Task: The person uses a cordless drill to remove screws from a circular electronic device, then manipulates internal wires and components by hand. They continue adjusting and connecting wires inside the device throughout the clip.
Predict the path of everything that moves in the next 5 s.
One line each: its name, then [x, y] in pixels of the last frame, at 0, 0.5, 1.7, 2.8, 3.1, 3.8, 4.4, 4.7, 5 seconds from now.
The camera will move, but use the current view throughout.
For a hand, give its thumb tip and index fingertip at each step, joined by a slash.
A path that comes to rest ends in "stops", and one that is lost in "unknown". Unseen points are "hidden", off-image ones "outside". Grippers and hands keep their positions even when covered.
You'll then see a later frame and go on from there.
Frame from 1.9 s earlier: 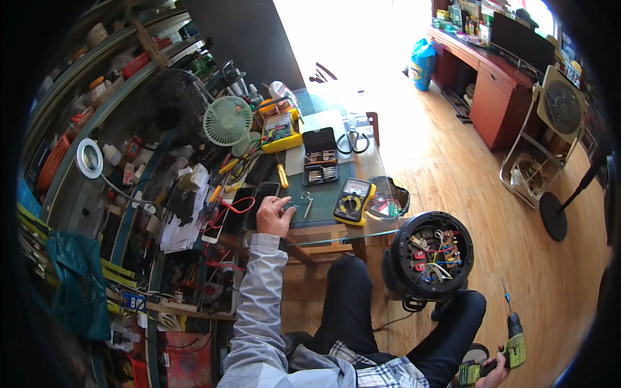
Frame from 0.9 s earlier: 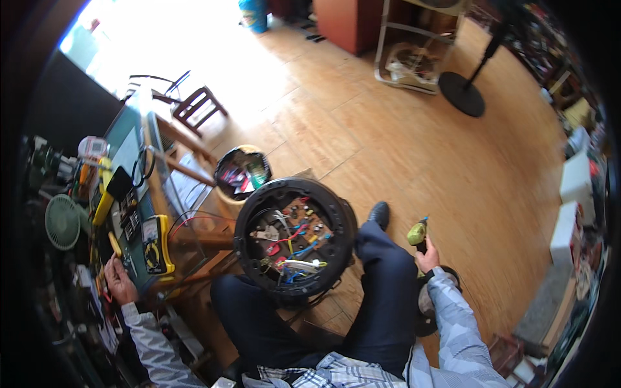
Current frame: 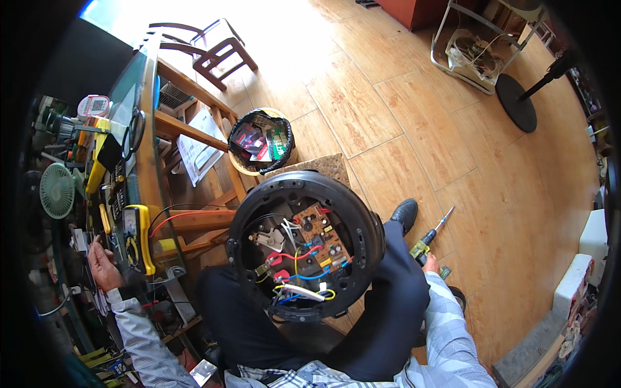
green cordless drill: [422, 249] [432, 236] stops
black plastic base ring: [304, 246] [304, 246] [314, 244] [346, 261] [385, 319] [355, 331] [333, 319] [323, 322] [327, 326]
bundle of white-sleeved wires: [303, 292] [303, 292] [303, 292] [303, 292] [338, 329] [330, 336] [319, 326] stops
left hand: [96, 244]/[98, 235] [96, 237]/[94, 227] [303, 307]/[297, 298] [319, 337]/[309, 330] [327, 351]/[320, 352] [309, 357]/[302, 359] [281, 342]/[278, 338] [267, 324]/[265, 316] [266, 317]/[263, 311]
right hand: [425, 263]/[428, 251] [441, 233]/[446, 222] [332, 307]/[326, 290] [345, 320]/[344, 316] [340, 322]/[339, 319] [311, 348]/[311, 328] [308, 336]/[307, 318] [317, 330]/[325, 313] [312, 369]/[306, 357]

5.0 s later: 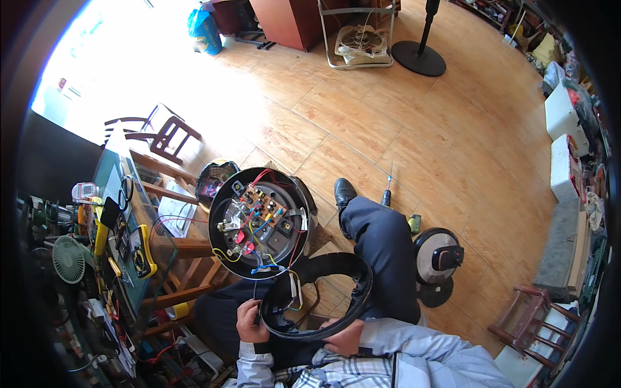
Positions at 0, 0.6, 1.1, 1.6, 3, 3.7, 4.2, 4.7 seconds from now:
left hand: [267, 313]/[261, 306] [271, 312]/[266, 307] [282, 317]/[276, 309] [253, 302]/[255, 295] [299, 252]/[299, 250] [301, 250]/[300, 250] [302, 253]/[300, 250] [279, 292]/[277, 285]
right hand: [328, 348]/[319, 340] [333, 238]/[334, 231] [332, 253]/[331, 246] [326, 217]/[328, 214] [310, 231]/[318, 217] [317, 222]/[324, 223] [310, 220]/[318, 219] [304, 220]/[310, 221]

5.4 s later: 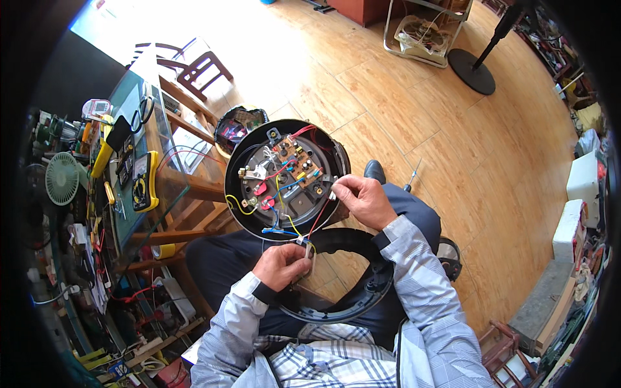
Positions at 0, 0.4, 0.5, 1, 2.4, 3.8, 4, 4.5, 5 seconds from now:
bundle of white-sleeved wires: [309, 250] [304, 255] [305, 256] [304, 255] [288, 255] [301, 253] [303, 251] [310, 248] [300, 257]
left hand: [308, 263]/[307, 258] [299, 257]/[305, 258] [299, 256]/[305, 259] [302, 254]/[309, 256] [292, 260]/[294, 261] [312, 267]/[307, 260] [309, 262]/[309, 254] [317, 259]/[312, 255] [303, 237]/[293, 228]
right hand: [335, 187]/[334, 189] [342, 182]/[338, 175] [342, 181]/[336, 172] [342, 181]/[337, 180] [357, 192]/[355, 187] [357, 192]/[355, 187] [359, 188]/[357, 185] [365, 201]/[363, 194] [332, 176]/[323, 168]

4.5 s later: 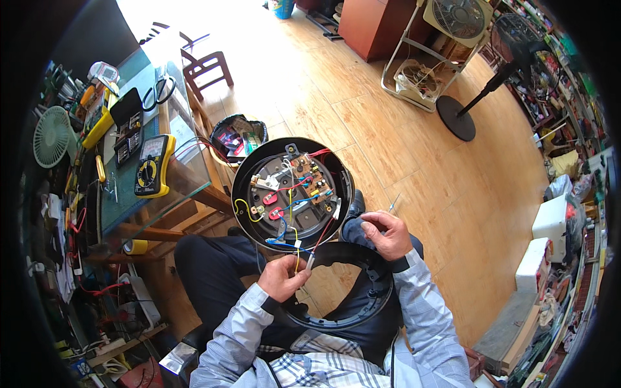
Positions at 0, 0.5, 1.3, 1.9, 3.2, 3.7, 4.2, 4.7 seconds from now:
left hand: [311, 273]/[304, 269] [305, 250]/[298, 240] [309, 250]/[302, 245] [310, 250]/[303, 245] [328, 222]/[329, 204] [327, 222]/[329, 205] [313, 223]/[316, 208] [266, 274]/[266, 266]
right hand: [363, 223]/[360, 217] [338, 197]/[332, 189] [344, 199]/[343, 192] [343, 197]/[337, 189] [341, 197]/[338, 189] [342, 196]/[338, 189] [342, 198]/[337, 186] [373, 223]/[372, 216]

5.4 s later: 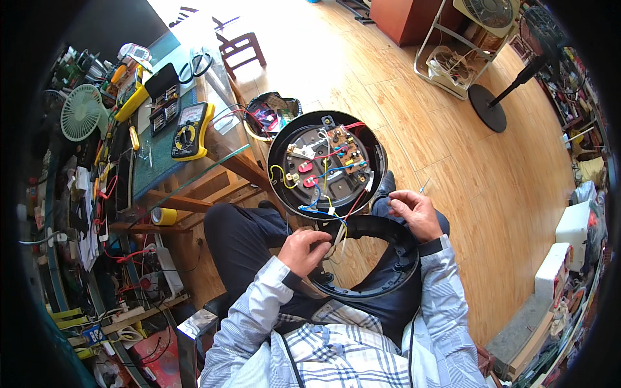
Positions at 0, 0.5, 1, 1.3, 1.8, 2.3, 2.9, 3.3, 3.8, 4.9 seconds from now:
black plastic base ring: [363, 257] [363, 257] [365, 255] [378, 258] [376, 265] [375, 268] [378, 270] stops
bundle of white-sleeved wires: [340, 238] [343, 238] [341, 238] [349, 236] [354, 239] [351, 237] [351, 242] [355, 240] [355, 239] [353, 235]
left hand: [327, 247]/[326, 239] [340, 248]/[337, 244] [336, 247]/[339, 249] [345, 247]/[349, 250] [357, 243]/[356, 250] [358, 236]/[358, 246] [350, 242]/[360, 246] [356, 249]/[359, 251] [358, 250]/[359, 250] [356, 240]/[360, 240]
right hand: [394, 201]/[390, 196] [392, 201]/[390, 198] [403, 258]/[415, 267] [407, 268]/[428, 278] [384, 301]/[420, 309] [375, 316]/[409, 328] [378, 317]/[404, 333] [378, 315]/[401, 328] [384, 318]/[406, 326] [359, 245]/[361, 242]

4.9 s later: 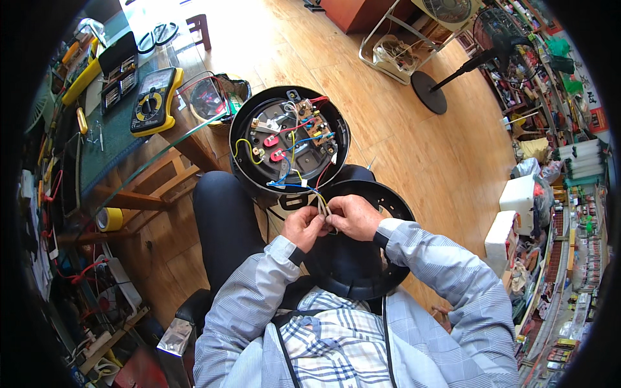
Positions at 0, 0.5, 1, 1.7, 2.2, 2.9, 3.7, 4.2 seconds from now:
left hand: [322, 215]/[324, 216] [325, 220]/[324, 222] [324, 223]/[325, 222] [333, 229]/[327, 227] [330, 222]/[329, 220] [328, 223]/[327, 219] [331, 228]/[328, 223] [326, 229]/[328, 224]

